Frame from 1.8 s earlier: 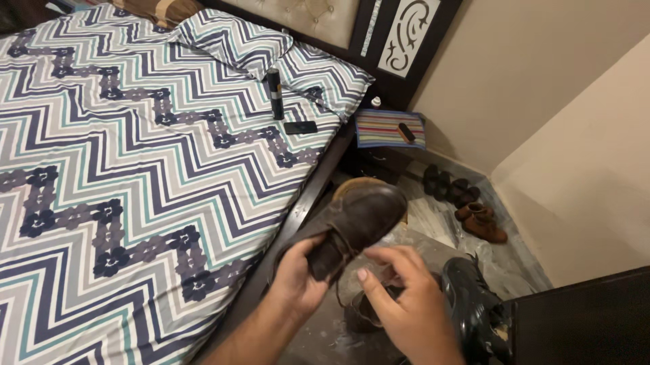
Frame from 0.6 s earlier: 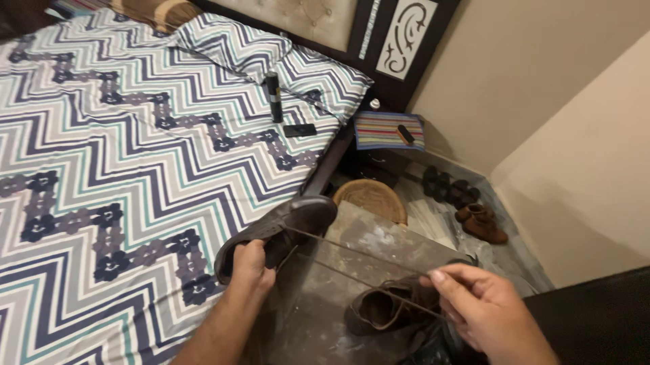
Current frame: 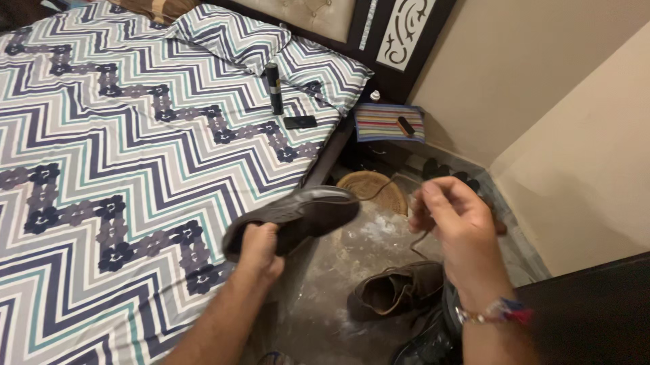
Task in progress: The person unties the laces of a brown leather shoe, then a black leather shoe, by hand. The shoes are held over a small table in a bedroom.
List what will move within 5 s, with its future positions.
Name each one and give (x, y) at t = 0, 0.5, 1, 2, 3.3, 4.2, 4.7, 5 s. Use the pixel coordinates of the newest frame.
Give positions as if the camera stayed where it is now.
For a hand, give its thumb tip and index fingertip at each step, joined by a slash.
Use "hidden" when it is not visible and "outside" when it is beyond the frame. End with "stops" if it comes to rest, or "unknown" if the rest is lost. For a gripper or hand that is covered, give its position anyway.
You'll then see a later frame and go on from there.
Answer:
dark brown leather shoe: (292, 219) (353, 233) (347, 244) (347, 270) (307, 220) (355, 217) (355, 217) (363, 208)
brown shoelace: (406, 203) (355, 234) (365, 247) (363, 285) (430, 222) (437, 209) (400, 241) (410, 234)
left hand: (281, 221)/(285, 207) (318, 238)/(336, 236) (329, 258)/(340, 248) (334, 273)/(349, 267) (283, 217)/(302, 209) (327, 203)/(346, 203) (329, 205)/(347, 203) (334, 199)/(353, 196)
right hand: (431, 188)/(421, 197) (359, 252)/(363, 246) (363, 266)/(365, 266) (366, 264)/(368, 254) (520, 190)/(524, 195) (459, 196)/(461, 201) (412, 234)/(418, 234) (397, 235)/(394, 239)

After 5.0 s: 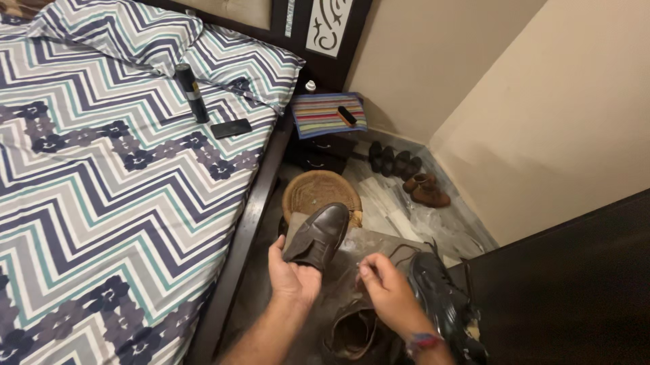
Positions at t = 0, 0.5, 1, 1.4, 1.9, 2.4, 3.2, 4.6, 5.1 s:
dark brown leather shoe: (317, 239) (324, 256) (310, 285) stops
dark brown leather shoe: (361, 324) (361, 324) (361, 324) (361, 324) (361, 324) (361, 324) (361, 324) (392, 301) (369, 277)
brown shoelace: (376, 263) (371, 241) (358, 254) (384, 288) (325, 317) (317, 248) (323, 251) (289, 338) (289, 338)
brown shoelace: (380, 321) (380, 321) (380, 321) (380, 321) (380, 321) (380, 321) hidden (391, 295) (362, 287)
left hand: (280, 236)/(303, 225) (299, 263)/(309, 264) (362, 280)/(354, 246) (289, 226)/(294, 238) (312, 211)/(311, 221) (285, 227)/(287, 236) (291, 249)/(292, 247) (375, 336)/(374, 346) (320, 301)/(364, 292)
right hand: (362, 267)/(359, 271) (388, 240)/(379, 246) (388, 230)/(373, 240) (485, 220)/(476, 228) (360, 280)/(341, 284) (355, 238)/(356, 240) (359, 267)/(361, 257) (398, 327)/(414, 293) (365, 337)/(400, 288)

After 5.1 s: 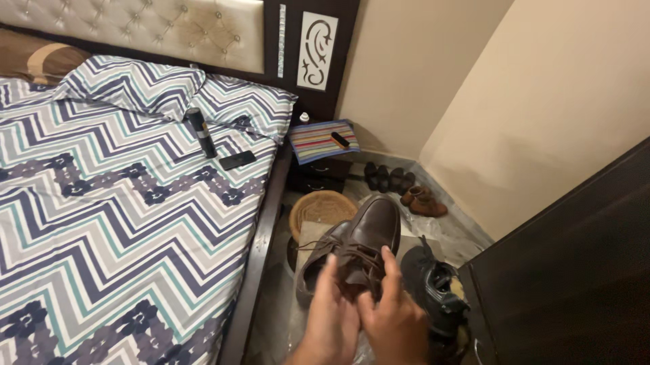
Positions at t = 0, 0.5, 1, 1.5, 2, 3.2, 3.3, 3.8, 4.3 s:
dark brown leather shoe: (367, 246) (349, 250) (355, 261) (359, 265) (363, 266) (368, 264) (366, 265) (368, 270) (369, 265)
brown shoelace: (363, 258) (340, 267) (340, 279) (350, 289) (346, 290) (342, 284) stops
left hand: (329, 260)/(362, 252) (286, 259)/(342, 251) (325, 291)/(349, 270) (326, 285)/(359, 278) (322, 277)/(348, 271) (327, 279)/(354, 277) (324, 276)/(355, 274) (330, 279)/(355, 274) (336, 285)/(365, 281)
right hand: (368, 292)/(391, 246) (343, 292)/(362, 264) (356, 284)/(355, 287) (374, 277)/(365, 298) (356, 290)/(357, 279) (345, 308)/(350, 288) (345, 309)/(348, 291) (352, 301)/(357, 294) (348, 291)/(352, 281)

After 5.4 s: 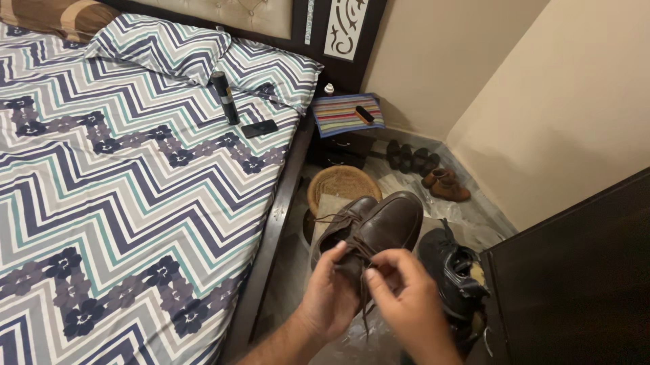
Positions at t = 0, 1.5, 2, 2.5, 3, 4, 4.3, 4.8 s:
dark brown leather shoe: (378, 241) (368, 238) (367, 242) (372, 239) (373, 252) (367, 253) (373, 253) (375, 256)
brown shoelace: (364, 260) (373, 262) (370, 264) (368, 264) (378, 268) (365, 269) (370, 267) (370, 268)
left hand: (340, 244)/(377, 245) (362, 269)/(372, 266) (357, 266)/(366, 261) (355, 262)/(361, 250) (357, 271)/(358, 261) (346, 264)/(358, 256) (348, 264)/(368, 256) (354, 268)/(361, 266)
right hand: (370, 270)/(375, 259) (387, 282)/(401, 266) (384, 287)/(394, 258) (380, 280)/(381, 270) (410, 269)/(406, 269) (399, 279)/(389, 270) (382, 265)/(382, 259) (377, 282)/(389, 266)

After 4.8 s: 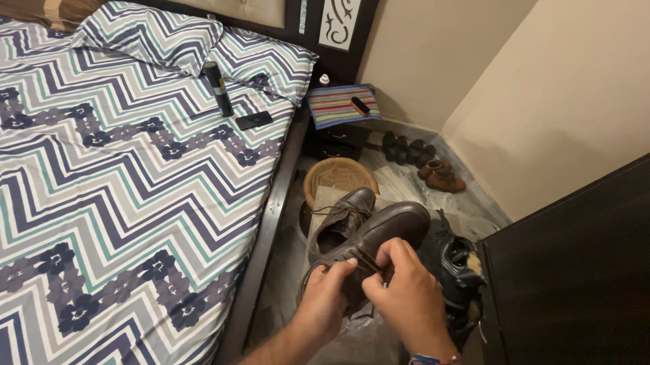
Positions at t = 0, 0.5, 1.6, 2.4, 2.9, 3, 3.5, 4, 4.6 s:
dark brown leather shoe: (371, 250) (373, 251) (380, 252) (378, 251) (368, 251) (362, 251) (361, 258) (367, 252) (339, 240)
brown shoelace: (366, 263) (361, 262) (362, 267) (351, 259) (355, 267) (355, 265) (359, 267) (375, 265) (349, 257)
left hand: (350, 263)/(356, 260) (336, 254)/(356, 253) (342, 265)/(361, 261) (335, 259)/(354, 259) (323, 253)/(345, 253) (320, 253)/(341, 252) (336, 260)/(356, 257) (331, 254)/(355, 253) (301, 239)/(321, 238)
right hand: (373, 276)/(384, 260) (376, 279)/(372, 256) (380, 275)/(381, 270) (357, 272)/(360, 259) (380, 268)/(376, 280) (389, 262)/(380, 275) (389, 264)/(377, 279) (433, 267)/(433, 292) (414, 276)/(392, 264)

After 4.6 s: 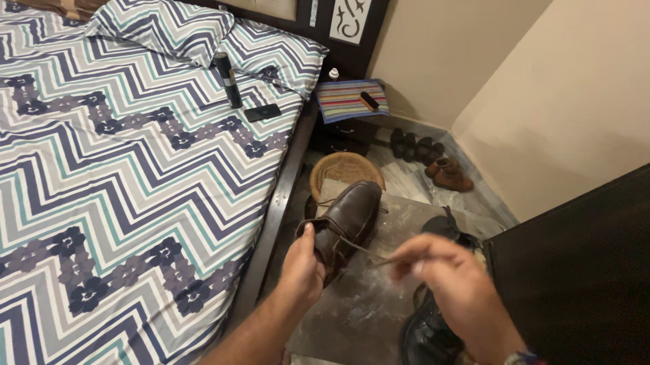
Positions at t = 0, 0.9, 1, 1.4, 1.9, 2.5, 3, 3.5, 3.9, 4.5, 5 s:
dark brown leather shoe: (344, 230) (359, 224) (359, 222) (365, 222) (374, 222) (371, 236) (337, 229) (290, 214) (325, 218) (354, 231) (326, 227)
brown shoelace: (355, 246) (368, 247) (369, 245) (362, 248) (361, 251) (367, 253) (357, 256) (358, 215) (325, 242) (360, 242) (377, 234)
left hand: (306, 228)/(326, 228) (340, 239)/(352, 230) (337, 237)/(348, 225) (332, 229)/(343, 223) (332, 230)/(347, 223) (341, 239)/(352, 231) (313, 240)/(320, 230) (272, 214)/(276, 213) (303, 225)/(312, 216) (338, 241)/(347, 233) (309, 235)/(316, 228)
right hand: (420, 267)/(399, 254) (372, 273)/(388, 239) (375, 273)/(389, 241) (376, 270)/(379, 249) (367, 260)/(376, 250) (394, 247)/(388, 253) (394, 273)/(392, 269) (448, 226)/(445, 218) (374, 262)/(365, 249) (378, 240)/(375, 247) (438, 220)/(439, 238)

